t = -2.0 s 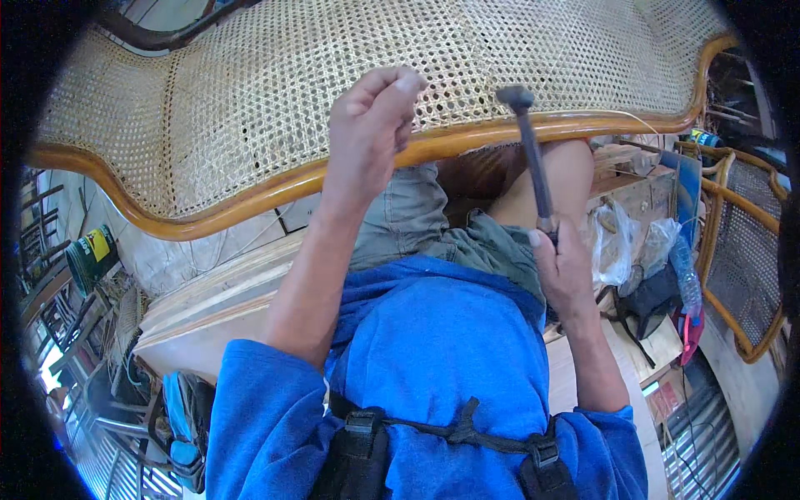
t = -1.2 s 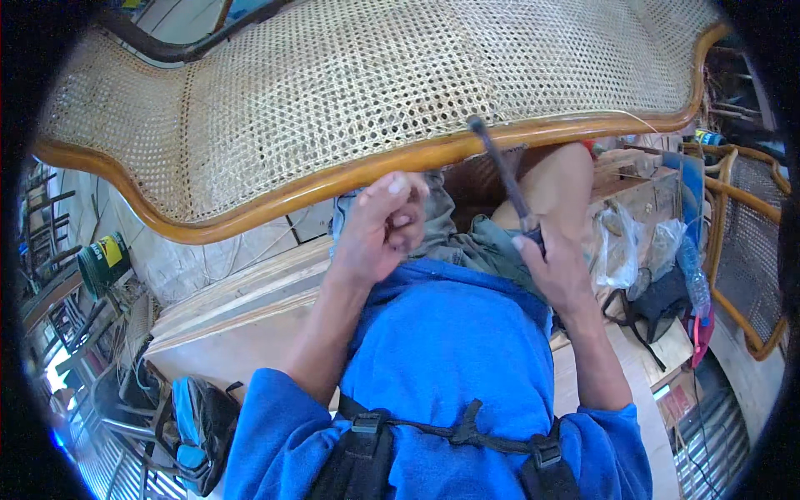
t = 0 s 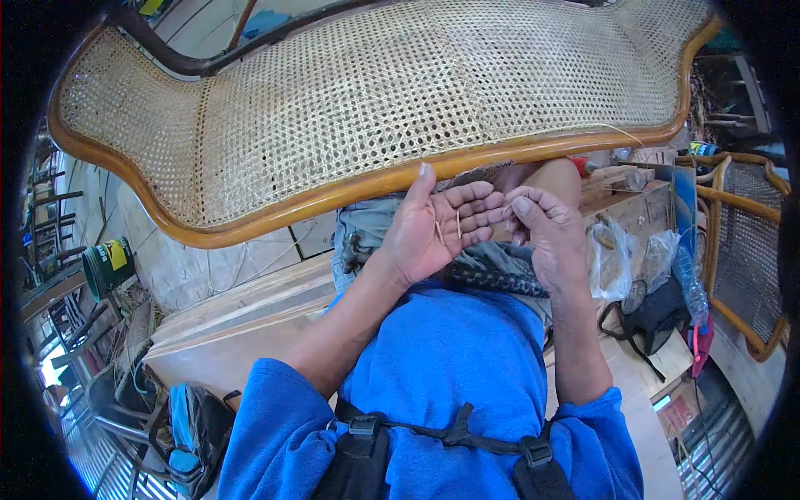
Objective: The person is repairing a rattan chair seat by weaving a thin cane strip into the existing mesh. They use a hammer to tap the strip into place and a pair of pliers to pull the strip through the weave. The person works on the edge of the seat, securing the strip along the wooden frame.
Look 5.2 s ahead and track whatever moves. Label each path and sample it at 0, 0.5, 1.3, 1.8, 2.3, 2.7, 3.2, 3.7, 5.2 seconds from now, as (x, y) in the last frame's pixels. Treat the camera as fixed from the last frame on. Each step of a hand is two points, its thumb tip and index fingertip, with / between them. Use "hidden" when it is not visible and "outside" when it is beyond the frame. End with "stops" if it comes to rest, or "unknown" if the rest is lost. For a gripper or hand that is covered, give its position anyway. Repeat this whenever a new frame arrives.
hammer with black wrapped grip: (444, 276) (444, 276) (444, 276) (444, 276) (444, 276) (444, 276) (444, 276) (444, 276) (549, 209)
left hand: (425, 164)/(490, 188) (476, 171)/(480, 187) (532, 131)/(525, 128) (532, 132)/(525, 129) (539, 136)/(531, 134) (538, 139)/(530, 139) (538, 137)/(531, 139) (534, 140)/(532, 138) (533, 146)/(534, 141)
right hand: (520, 199)/(508, 197) (533, 167)/(530, 157) (516, 148)/(515, 139) (507, 139)/(509, 127) (507, 147)/(508, 135) (515, 150)/(513, 142) (512, 153)/(506, 139) (470, 244)/(476, 223) (547, 237)/(554, 234)

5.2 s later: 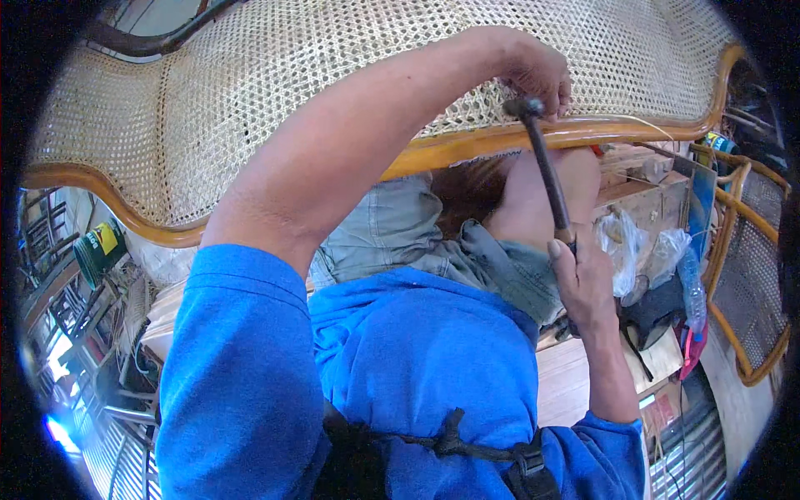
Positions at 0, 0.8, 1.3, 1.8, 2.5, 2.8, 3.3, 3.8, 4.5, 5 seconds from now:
hammer with black wrapped grip: (560, 219) (550, 324) (543, 320) (552, 323) (552, 323) (552, 323) hidden hidden hidden hidden
thin metal awl: hidden (591, 303) (591, 303) (613, 288) (649, 259) (666, 244) (663, 164) (617, 110) (597, 98) (586, 102)
long thin cane strip: (612, 116) (612, 116) (612, 116) (612, 116) (612, 116) (612, 116) (600, 119) (471, 101) (466, 106) (462, 103)
left hand: (547, 127)/(548, 120) (663, 235)/(633, 249) (631, 279)/(625, 269) (601, 296)/(593, 293) (596, 181)/(600, 158) (542, 98)/(530, 90) (546, 62)/(525, 70) (452, 33)/(430, 57) (445, 43)/(425, 62) (446, 43)/(423, 63)
right hand: (553, 242)/(561, 236) (521, 327)/(529, 325) (509, 321)/(524, 314) (558, 298)/(559, 299) (618, 321)/(619, 304) (691, 273)/(681, 250) (723, 177)/(701, 137) (697, 124)/(627, 77) (676, 92)/(607, 64) (614, 60)/(541, 70)

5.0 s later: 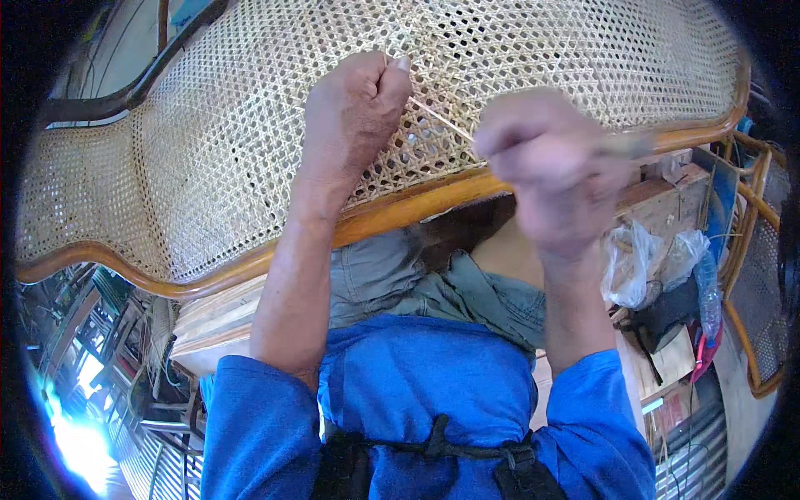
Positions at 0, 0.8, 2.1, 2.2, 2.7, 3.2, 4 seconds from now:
thin metal awl: (581, 150) (590, 112) (653, 136) (660, 144) (688, 177) (688, 157) (666, 105)
long thin cane strip: (442, 120) (445, 125) (456, 92) (456, 94) (447, 96) outside (546, 83)
left hand: (403, 64)/(382, 92) (403, 66)/(380, 93) outside outside outside unknown
right hand: (625, 110)/(514, 115) (668, 67)/(594, 70) (744, 137)/(668, 131) (755, 164)/(687, 147) (776, 225)/(737, 177) (759, 188)/(708, 152) (676, 91)/(644, 110)

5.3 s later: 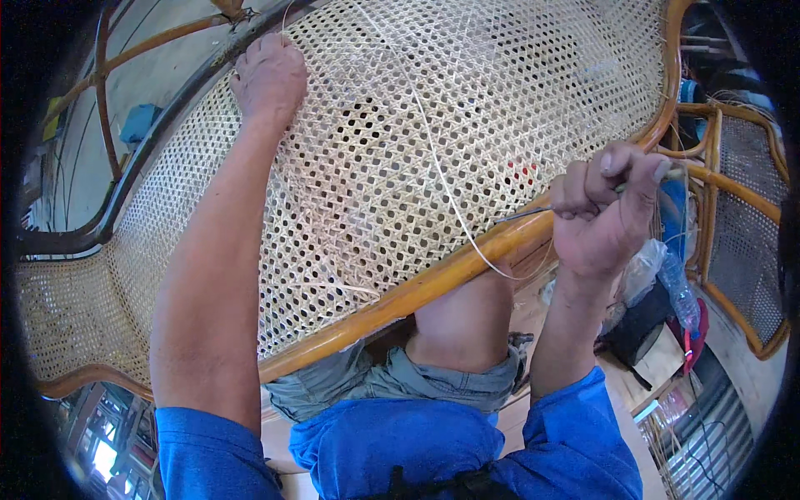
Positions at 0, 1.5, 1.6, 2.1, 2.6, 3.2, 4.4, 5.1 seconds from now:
thin metal awl: (588, 196) (640, 152) (630, 141) (638, 154) (608, 135) (566, 165) (652, 172) (595, 153)
long thin cane strip: (431, 150) (419, 159) (419, 160) (426, 158) (418, 159) (433, 155) (429, 164) (423, 165)
right hand: (674, 171)/(609, 168) (677, 116)/(631, 126) (661, 98)/(619, 113) (686, 116)/(642, 127) (619, 99)/(577, 119) (555, 122)/(535, 134) (734, 154)/(680, 153) (595, 125)/(551, 132)

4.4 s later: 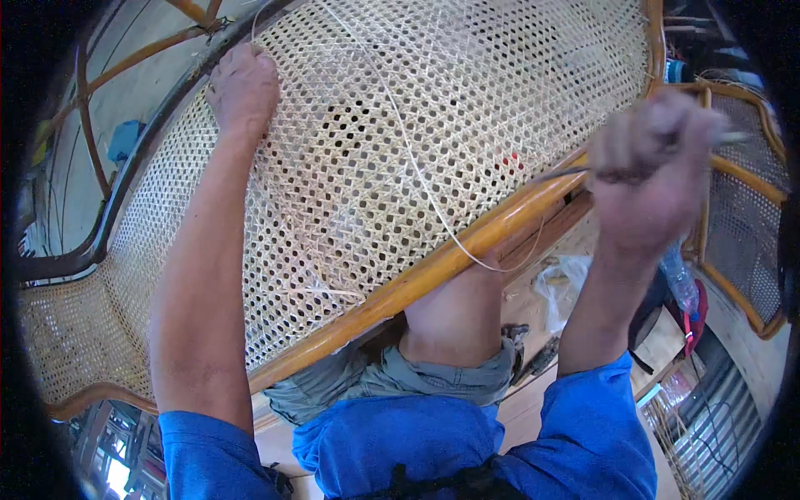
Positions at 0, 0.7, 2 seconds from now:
thin metal awl: (638, 156) (574, 140) (667, 147)
long thin cane strip: (412, 160) (407, 161) (386, 159)
right hand: (727, 134)/(667, 134) (571, 109)/(526, 120) (724, 130)/(687, 122)

